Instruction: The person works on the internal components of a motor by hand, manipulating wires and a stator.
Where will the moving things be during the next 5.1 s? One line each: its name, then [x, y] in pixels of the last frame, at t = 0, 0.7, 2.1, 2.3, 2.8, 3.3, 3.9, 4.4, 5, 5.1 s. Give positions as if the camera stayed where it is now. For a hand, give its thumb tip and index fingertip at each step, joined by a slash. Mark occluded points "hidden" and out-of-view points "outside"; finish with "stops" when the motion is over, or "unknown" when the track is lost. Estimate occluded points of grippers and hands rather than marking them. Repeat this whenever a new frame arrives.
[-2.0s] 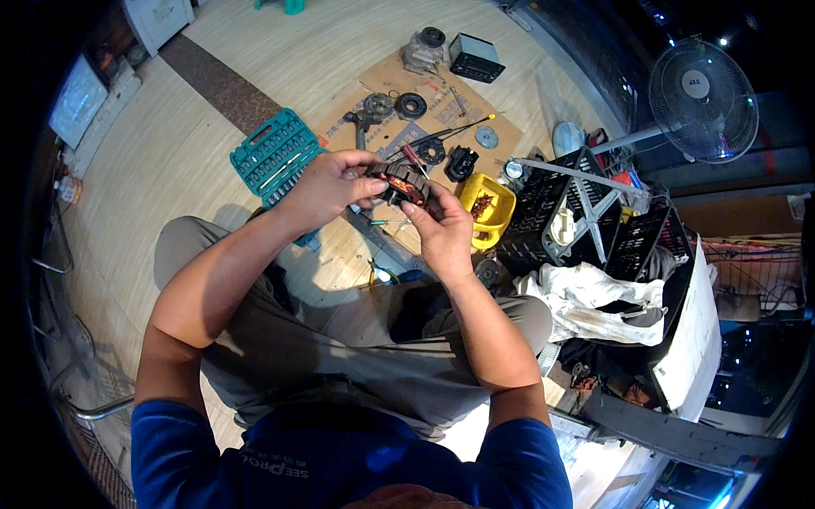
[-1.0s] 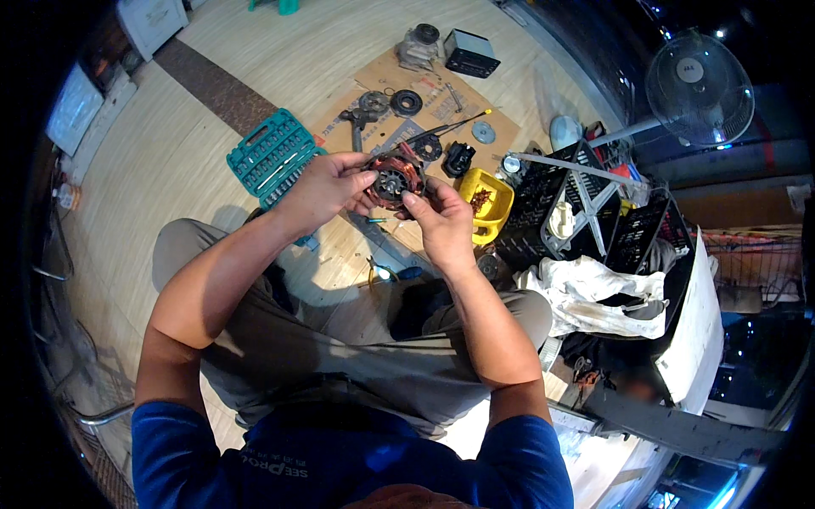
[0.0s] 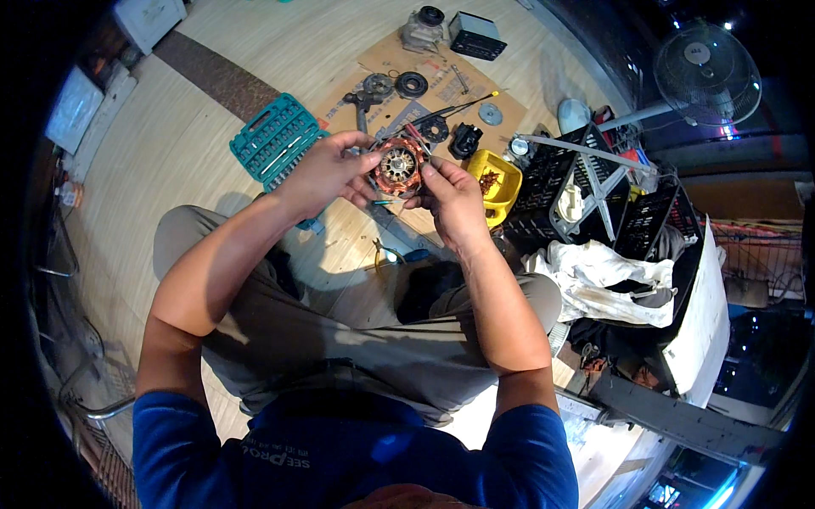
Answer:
small black-handled screwdriver: [429, 163] [426, 173] [437, 178] stops
left hand: [378, 155]/[377, 148] [370, 149]/[371, 179] [370, 147]/[382, 162] [370, 146]/[382, 161] [371, 147]/[382, 162] [370, 146]/[383, 162] stops
right hand: [428, 164]/[413, 158] [414, 180]/[414, 171] [454, 154]/[431, 187] [454, 154]/[431, 188] [454, 154]/[427, 186] [452, 154]/[424, 187] stops

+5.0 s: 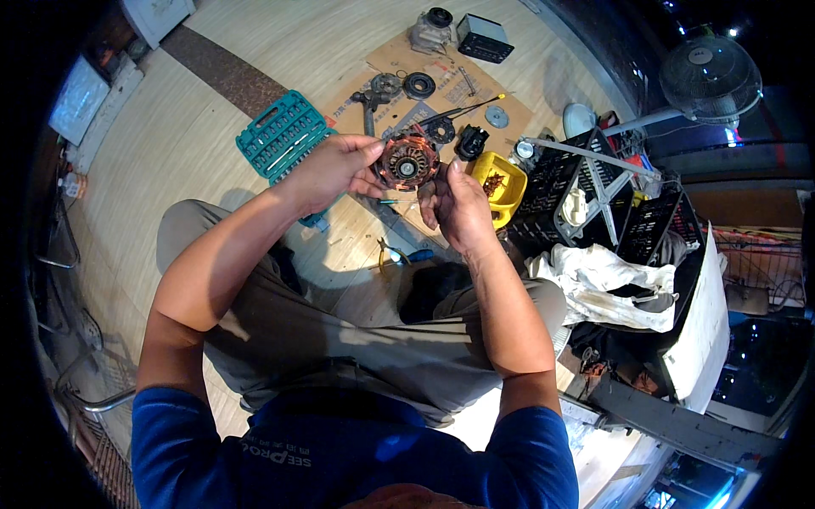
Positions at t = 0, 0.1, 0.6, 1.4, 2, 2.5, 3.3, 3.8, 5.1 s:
small black-handled screwdriver: [442, 179] [442, 179] [440, 183] [438, 180] [437, 180] [437, 180] [435, 180] [434, 182] [431, 213]
right hand: [459, 158]/[429, 183] [458, 158]/[429, 183] [455, 162]/[425, 184] [454, 163]/[425, 186] [454, 164]/[423, 185] [452, 164]/[422, 186] [450, 165]/[420, 183] [448, 166]/[422, 185] [423, 184]/[413, 188]

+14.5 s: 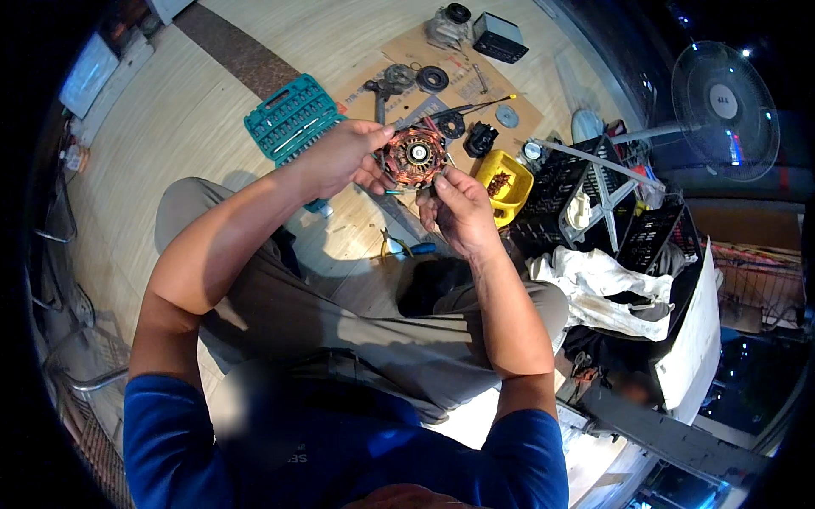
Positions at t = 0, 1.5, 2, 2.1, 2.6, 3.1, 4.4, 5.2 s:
copper-wound motor armature: [415, 155] [402, 140] [372, 111] [375, 108] [372, 109] [388, 94] [396, 95] [399, 116]
yellow-handled cutting pliers: [388, 242] [388, 242] [388, 242] [388, 242] [391, 233] [374, 161] [530, 180] [516, 189]
small black-handled screwdriver: [438, 204] [448, 176] [443, 172] [443, 172] [443, 172] [443, 172] hidden hidden
left hand: [391, 129]/[402, 146] [410, 157]/[411, 128] [383, 128]/[387, 103] [382, 121]/[386, 101] [380, 127]/[381, 98] [395, 111]/[392, 85] [409, 113]/[404, 81] [405, 139]/[396, 92]
right hand: [440, 175]/[425, 180] [442, 184]/[442, 190] [430, 233]/[438, 237] [430, 233]/[437, 233] [397, 244]/[398, 248] [400, 176]/[396, 168] [435, 185]/[431, 158] [430, 193]/[451, 158]

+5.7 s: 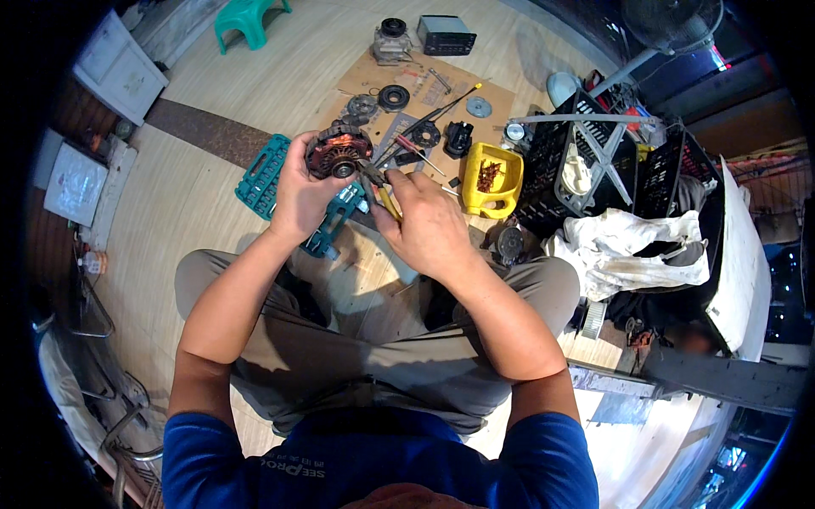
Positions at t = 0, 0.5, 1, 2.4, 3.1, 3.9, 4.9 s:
copper-wound motor armature: [339, 153] [340, 155] [337, 148] [343, 156] [341, 157] [334, 154] [314, 144]
yellow-handled cutting pliers: [382, 191] [383, 193] [380, 189] [383, 192] [379, 190] [375, 194] [410, 244]
left hand: [353, 172]/[331, 135] [352, 176]/[331, 137] [348, 167]/[333, 134] [355, 174]/[333, 143] [350, 179]/[336, 143] [341, 176]/[333, 143] [300, 140]/[324, 128]
right hand: [382, 212]/[398, 175] [385, 213]/[399, 179] [379, 211]/[389, 180] [385, 210]/[398, 174] [389, 211]/[393, 180] [377, 213]/[380, 180] [415, 256]/[419, 247]

